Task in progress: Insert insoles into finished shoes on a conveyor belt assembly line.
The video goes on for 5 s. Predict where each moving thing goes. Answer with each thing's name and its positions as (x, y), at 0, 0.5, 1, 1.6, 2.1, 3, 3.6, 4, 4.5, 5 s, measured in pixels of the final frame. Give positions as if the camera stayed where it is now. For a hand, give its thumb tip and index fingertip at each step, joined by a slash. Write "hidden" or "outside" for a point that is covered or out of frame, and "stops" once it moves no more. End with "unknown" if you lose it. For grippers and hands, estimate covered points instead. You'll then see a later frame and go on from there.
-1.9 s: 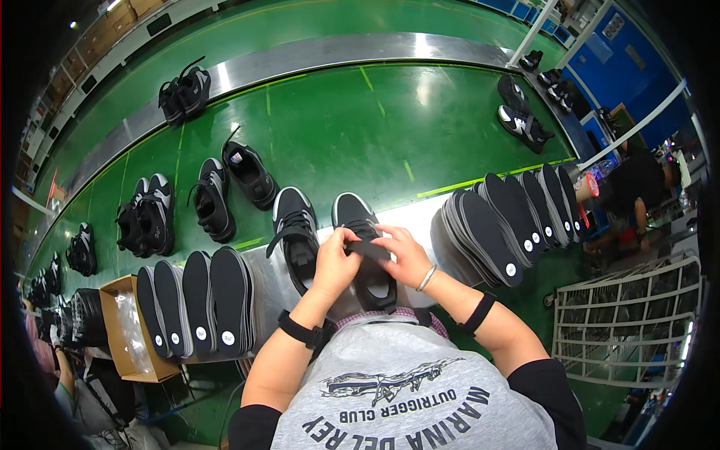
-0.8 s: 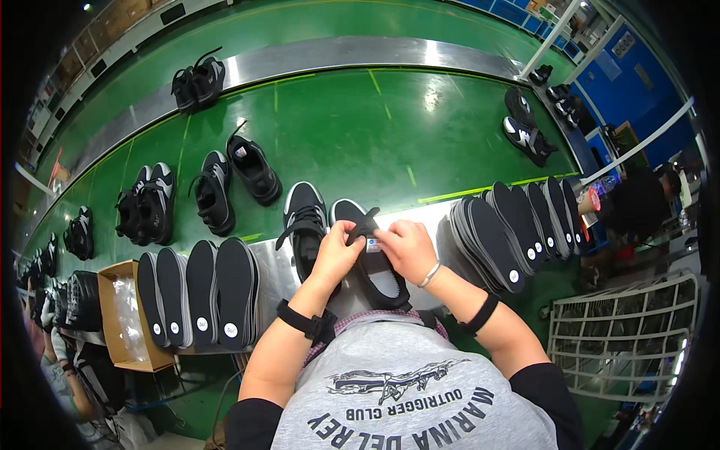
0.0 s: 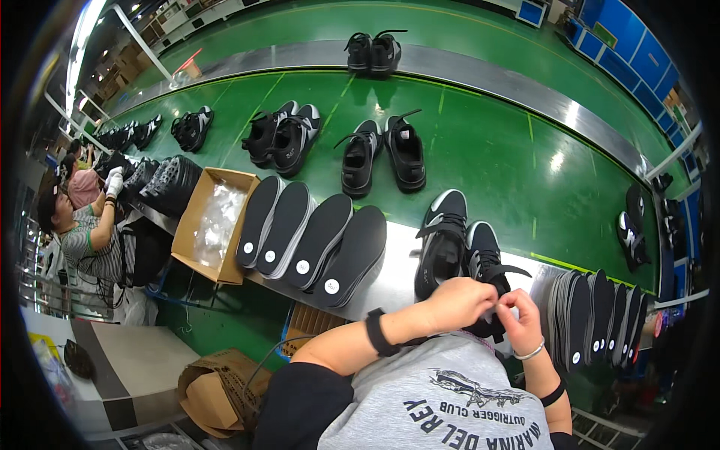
black and grey sneaker: (486, 270) (486, 270) (469, 272) (477, 279) (480, 275) (481, 273) (490, 273) (502, 274) (533, 261) (533, 261)
black and grey sneaker: (442, 242) (442, 242) (442, 242) (442, 242) (442, 242) (442, 242) (442, 242) (442, 242) (453, 251) (452, 258)
black insole with round sticker: hidden (585, 304) (558, 316) (483, 328) (481, 301) (481, 301) (482, 301) (485, 300) (517, 299) (517, 299)
small clear plastic film: (497, 308) (206, 188) hidden hidden hidden hidden hidden hidden hidden hidden
left hand: (489, 310)/(491, 300) (212, 181)/(195, 176) (460, 296)/(471, 249) (479, 262)/(467, 253) (478, 264)/(469, 253) (479, 265)/(471, 255) (480, 266)/(473, 253) (472, 289)/(468, 257) (453, 301)/(448, 290) (458, 272)/(464, 257)
right hand: (499, 308)/(501, 305) (545, 296)/(547, 293) (569, 322)/(585, 315) (471, 316)/(476, 322) (481, 322)/(483, 319) (471, 312)/(471, 310) (481, 331)/(480, 332) (478, 333)/(480, 324) (552, 331)/(574, 319) (565, 319)/(582, 312)

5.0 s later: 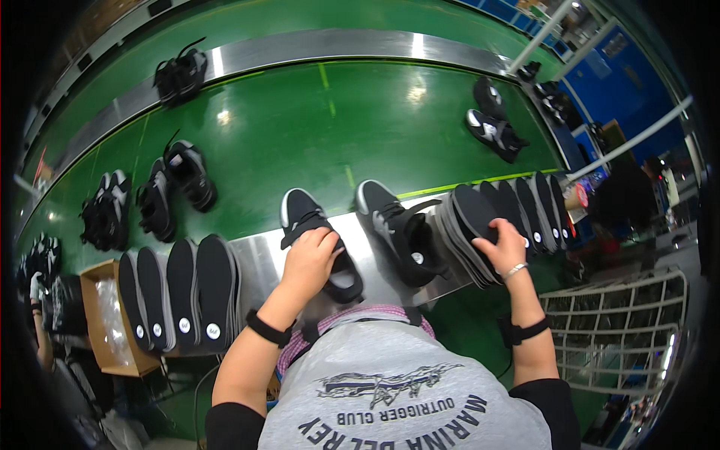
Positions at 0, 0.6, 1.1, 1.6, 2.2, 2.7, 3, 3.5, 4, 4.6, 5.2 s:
black and grey sneaker: (399, 233) (399, 233) (399, 233) (399, 233) (399, 233) (399, 233) (399, 233) (399, 233) (399, 233) (406, 211) (353, 149)
black and grey sneaker: (322, 245) (331, 251) (331, 252) (333, 251) (334, 251) (339, 252) (339, 252) (335, 246) (337, 247) (337, 251) (311, 174)
black insole with round sticker: (479, 227) (353, 259) (356, 264) (357, 264) (358, 264) (365, 272) (365, 272) (365, 272) (359, 265) (352, 268) hidden
small clear plastic film: hidden hidden hidden hidden hidden (345, 248) (346, 246) (367, 246) (113, 298) hidden hidden
left hand: (338, 253)/(336, 236) (333, 231)/(332, 231) (335, 228)/(333, 228) (337, 227)/(338, 228) (337, 228)/(337, 227) (338, 235)/(343, 231) (337, 232)/(343, 228) (355, 233)/(349, 226) (126, 275)/(128, 274) (341, 286)/(326, 262) (308, 276)/(289, 258)
right hand: (478, 240)/(493, 225) (364, 272)/(367, 268) (382, 282)/(383, 276) (364, 276)/(361, 271) (374, 290)/(379, 282) (350, 248)/(349, 256) (351, 246)/(353, 252) (381, 257)/(381, 259) (378, 299)/(371, 279) (396, 256)/(406, 259) (346, 181)/(352, 179)

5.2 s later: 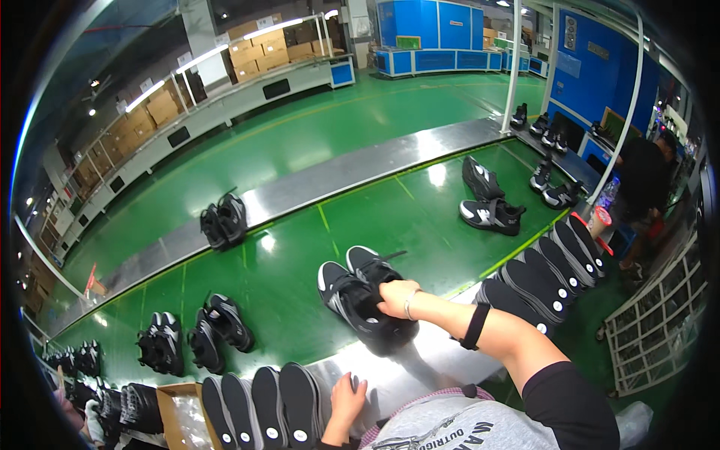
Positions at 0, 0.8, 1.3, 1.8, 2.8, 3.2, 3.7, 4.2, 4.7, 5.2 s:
black and grey sneaker: (380, 281) (353, 287) stops
black and grey sneaker: (353, 306) (324, 305) stops
left hand: (368, 384)/(350, 371) (376, 399)/(342, 381) (359, 395)/(331, 378) (353, 395)/(326, 378) (352, 397)/(322, 377) unknown

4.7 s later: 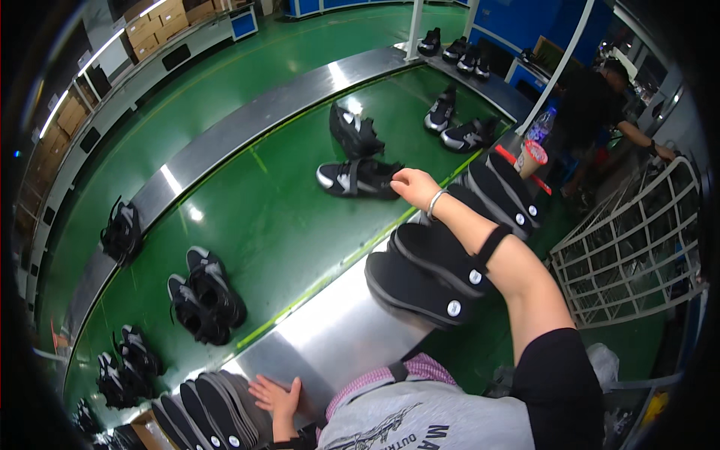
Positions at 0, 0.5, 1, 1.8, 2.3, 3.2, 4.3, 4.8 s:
black sneaker with white side marking: (360, 179) (360, 179) (360, 179) (318, 195) (306, 352) (315, 338) (318, 331) (306, 347)
black sneaker with white side marking: (354, 132) (354, 132) (354, 132) (328, 155) (307, 292) (316, 274) (323, 267) (332, 294)
blue stool with cardboard seat: hidden hidden outside outside outside (319, 446) (369, 444) hidden
left hand: (300, 383)/(255, 378) (307, 385)/(262, 385) (313, 377)/(271, 376) (313, 371)/(272, 369) (319, 430)/(313, 428) (351, 433)/(348, 431) (367, 425)/(358, 434) (334, 426)/(334, 424)
right hand: (387, 188)/(388, 182) (375, 147)/(382, 141) (377, 138)/(383, 134) (360, 168)/(359, 163) (362, 310)/(364, 294) (375, 298)/(370, 289) (375, 309)/(379, 289) (362, 335)/(373, 325)

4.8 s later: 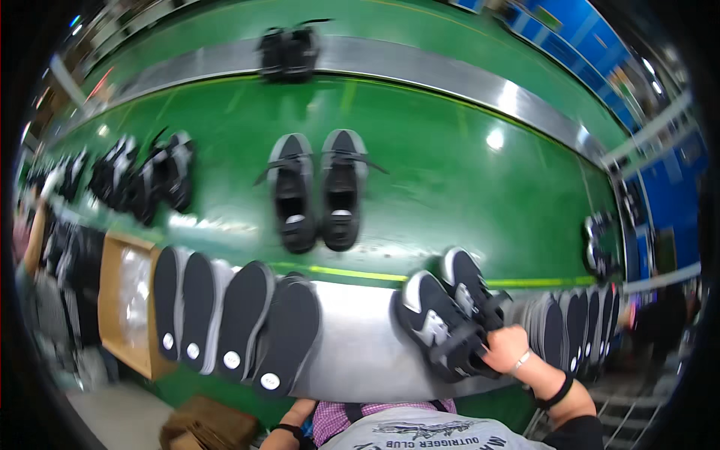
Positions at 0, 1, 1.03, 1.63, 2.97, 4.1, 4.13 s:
black sneaker with white side marking: (441, 327) (409, 306) (411, 310) (413, 305) hidden (386, 307) (386, 307)
black sneaker with white side marking: (475, 292) (444, 286) (444, 286) (444, 286) (444, 286) (455, 333) (456, 334)
black insole with round sticker: hidden hidden hidden hidden (417, 354) (485, 379) (486, 379)
left hand: (323, 391)/(319, 386) (413, 345)/(395, 308) (417, 348)/(400, 309) (410, 335)/(407, 294) (420, 395)/(410, 374) (477, 331)/(470, 321) (476, 330)/(470, 321)
right hand: (480, 349)/(494, 348) (405, 409)/(396, 412) (400, 409)/(391, 412) (410, 397)/(408, 400) (470, 419)/(484, 397) (482, 395)/(499, 379) (486, 401)/(504, 382)

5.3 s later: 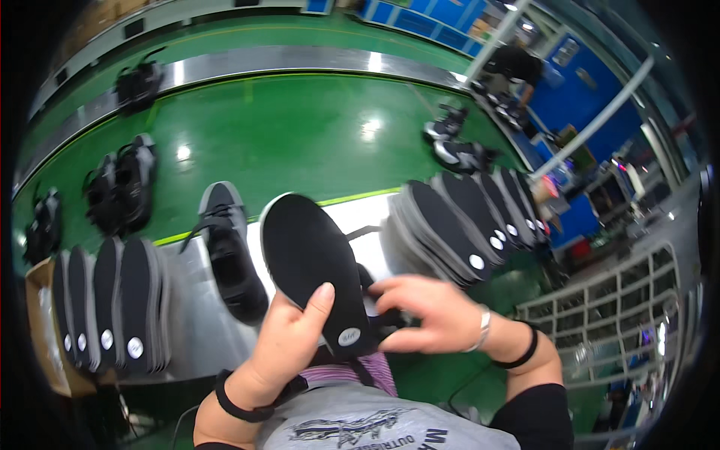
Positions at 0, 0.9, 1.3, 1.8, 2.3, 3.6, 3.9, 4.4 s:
black sneaker with white side marking: (374, 301) (374, 301) (374, 301) (374, 301) (374, 301) (341, 282) (353, 274) (334, 270)
black insole with round sticker: (315, 270) (118, 281) (123, 276) hidden hidden hidden hidden hidden
black insole with round sticker: hidden (501, 207) (501, 207) (495, 205) (524, 159) (394, 345) (400, 326) (363, 287)
left hand: (336, 287)/(341, 273) (132, 309)/(97, 267) (144, 323)/(119, 290) (184, 328)/(164, 312) (289, 323)/(280, 296) (339, 264)/(329, 253) (355, 263)/(343, 253) (328, 260)/(320, 250)
right hand: (386, 342)/(389, 309) (467, 237)/(475, 219) (466, 237)/(474, 219) (492, 222)/(501, 216) (532, 192)/(529, 196) (366, 337)/(378, 335) (378, 310)/(380, 308) (386, 314)/(389, 305)

